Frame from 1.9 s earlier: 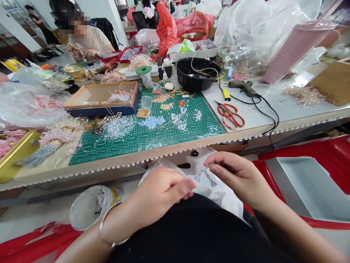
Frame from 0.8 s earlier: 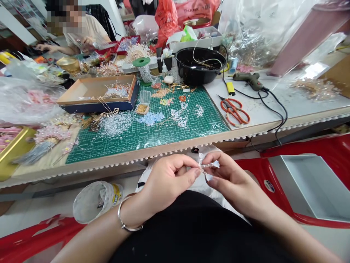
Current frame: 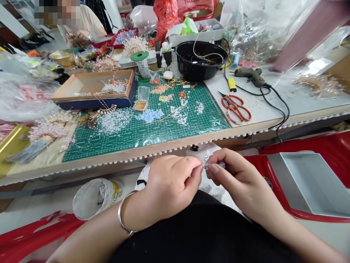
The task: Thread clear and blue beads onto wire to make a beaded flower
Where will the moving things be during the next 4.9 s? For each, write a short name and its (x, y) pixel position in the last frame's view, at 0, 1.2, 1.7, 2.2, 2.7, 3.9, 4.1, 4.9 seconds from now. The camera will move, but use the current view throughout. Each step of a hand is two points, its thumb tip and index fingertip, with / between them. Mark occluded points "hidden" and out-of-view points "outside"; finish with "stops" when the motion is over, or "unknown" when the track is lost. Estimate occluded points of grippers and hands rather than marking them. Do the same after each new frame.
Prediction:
blue and clear beaded flower sprig: (209, 165) (213, 153) (213, 156) (217, 173) (216, 183) (211, 156) (215, 160) hidden
left hand: (198, 170)/(200, 170) (213, 159)/(207, 165) (210, 161)/(206, 163) (212, 177)/(211, 179) (209, 188)/(207, 192) (205, 158)/(203, 166) (212, 167)/(210, 175) (211, 183)/(205, 188)
right hand: (210, 165)/(210, 169) (219, 162)/(218, 160) (212, 164)/(216, 169) (221, 176)/(217, 180) (223, 176)/(224, 181) (221, 175)/(208, 168) (216, 168)/(213, 168) (220, 185)/(219, 193)

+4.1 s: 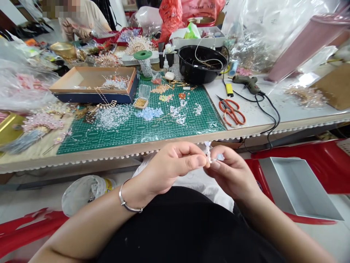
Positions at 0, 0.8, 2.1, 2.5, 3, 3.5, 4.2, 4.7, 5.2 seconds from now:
blue and clear beaded flower sprig: (211, 154) hidden (204, 165) (199, 167) (199, 172) (210, 153) (191, 149) (146, 130) (149, 127)
left hand: (208, 159)/(206, 166) (206, 176)/(200, 180) (200, 169)/(200, 175) (198, 176)/(191, 180) (193, 165)/(193, 168) (209, 178)/(206, 180) (160, 160)/(164, 166) (95, 133)/(103, 132) (95, 123)/(101, 124)
right hand: (211, 162)/(208, 163) (214, 177)/(213, 185) (209, 180)/(199, 158) (197, 171)/(209, 181) (203, 174)/(209, 182) (214, 153)/(222, 165) (184, 148)/(194, 157) (135, 127)/(141, 133) (131, 117)/(138, 121)

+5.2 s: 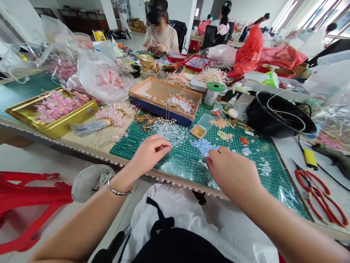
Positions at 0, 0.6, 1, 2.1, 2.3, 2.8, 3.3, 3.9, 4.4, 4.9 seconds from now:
thin wire with clear beads: hidden (150, 121) (174, 137) (293, 255) outside outside outside outside outside outside
left hand: (170, 148)/(172, 149) (149, 131)/(150, 128) (161, 142)/(163, 137) (290, 215)/(282, 204) (299, 222)/(288, 211) outside/(304, 262) outside outside outside outside
right hand: (208, 157)/(211, 163) (173, 150)/(173, 145) (186, 132)/(188, 134) outside outside outside outside outside outside outside

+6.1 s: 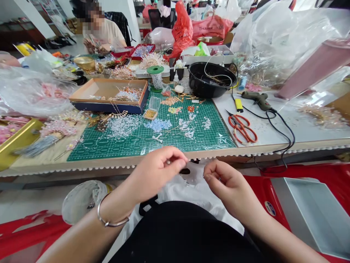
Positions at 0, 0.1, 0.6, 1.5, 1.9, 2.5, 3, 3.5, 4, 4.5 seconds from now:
blue and clear beaded flower sprig: (157, 138) (157, 138) (157, 138) (157, 138) (157, 138) (157, 138) (151, 135) (201, 195) (203, 185) (205, 188)
thin wire with clear beads: (198, 168) (201, 177) (198, 181) (194, 181) (188, 179) (196, 178) (192, 178) (187, 171) (193, 171) (197, 170)
left hand: (183, 163)/(186, 163) (194, 180)/(197, 175) (192, 183)/(196, 188) (190, 182)/(193, 185) (175, 164)/(180, 161) (152, 140)/(153, 144) (142, 139)/(146, 142) (188, 215)/(197, 207) (197, 204)/(203, 204) (202, 193)/(198, 195)
right hand: (206, 178)/(208, 183) (204, 179)/(206, 183) (198, 182)/(200, 187) (195, 178)/(200, 186) (201, 180)/(204, 184) (209, 180)/(211, 186) (204, 178)/(207, 184) (204, 169)/(205, 179) (204, 176)/(206, 178) (214, 171)/(214, 174)

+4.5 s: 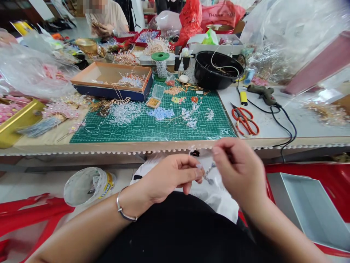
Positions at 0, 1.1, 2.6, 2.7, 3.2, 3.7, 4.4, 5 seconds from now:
blue and clear beaded flower sprig: (206, 171) (204, 145) (208, 152) (207, 152) (207, 154) (209, 156) (210, 157) (207, 184)
thin wire with clear beads: (200, 150) (190, 155) (189, 153) (188, 153) (190, 154) (193, 156) (198, 156) (191, 187)
left hand: (205, 171)/(201, 173) (204, 157)/(200, 154) (199, 159)/(199, 160) (197, 158)/(198, 159) (203, 160)/(201, 163) (207, 160)/(204, 161) (201, 175)/(204, 179) (200, 178)/(195, 189)
right hand: (218, 152)/(217, 154) (207, 153)/(209, 161) (203, 159)/(206, 166) (201, 159)/(203, 165) (205, 164)/(208, 167) (207, 163)/(210, 164) (210, 162)/(212, 164) (202, 185)/(206, 190)

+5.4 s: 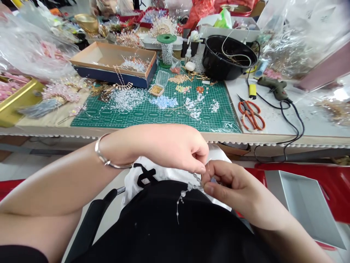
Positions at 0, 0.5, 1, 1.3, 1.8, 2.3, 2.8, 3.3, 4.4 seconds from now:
blue and clear beaded flower sprig: (201, 181) (213, 169) (210, 169) (212, 167) (212, 174) (223, 158) (225, 153) (219, 163) (211, 160)
thin wire with clear beads: (182, 199) (194, 186) (192, 180) (191, 179) (194, 184) (201, 164) (203, 157) (198, 157) (191, 161)
left hand: (201, 169)/(198, 181) (223, 171)/(210, 162) (219, 171)/(214, 173) (220, 172)/(215, 172) (223, 180)/(214, 178) (225, 178)/(222, 186) (223, 176)/(221, 187) (209, 166)/(225, 174) (209, 168)/(214, 173)
right hand: (202, 184)/(209, 192) (222, 177)/(226, 183) (223, 177)/(223, 176) (225, 180)/(225, 177) (222, 186)/(222, 187) (231, 170)/(231, 184) (230, 167)/(227, 174) (227, 173)/(229, 171) (225, 171)/(224, 166)

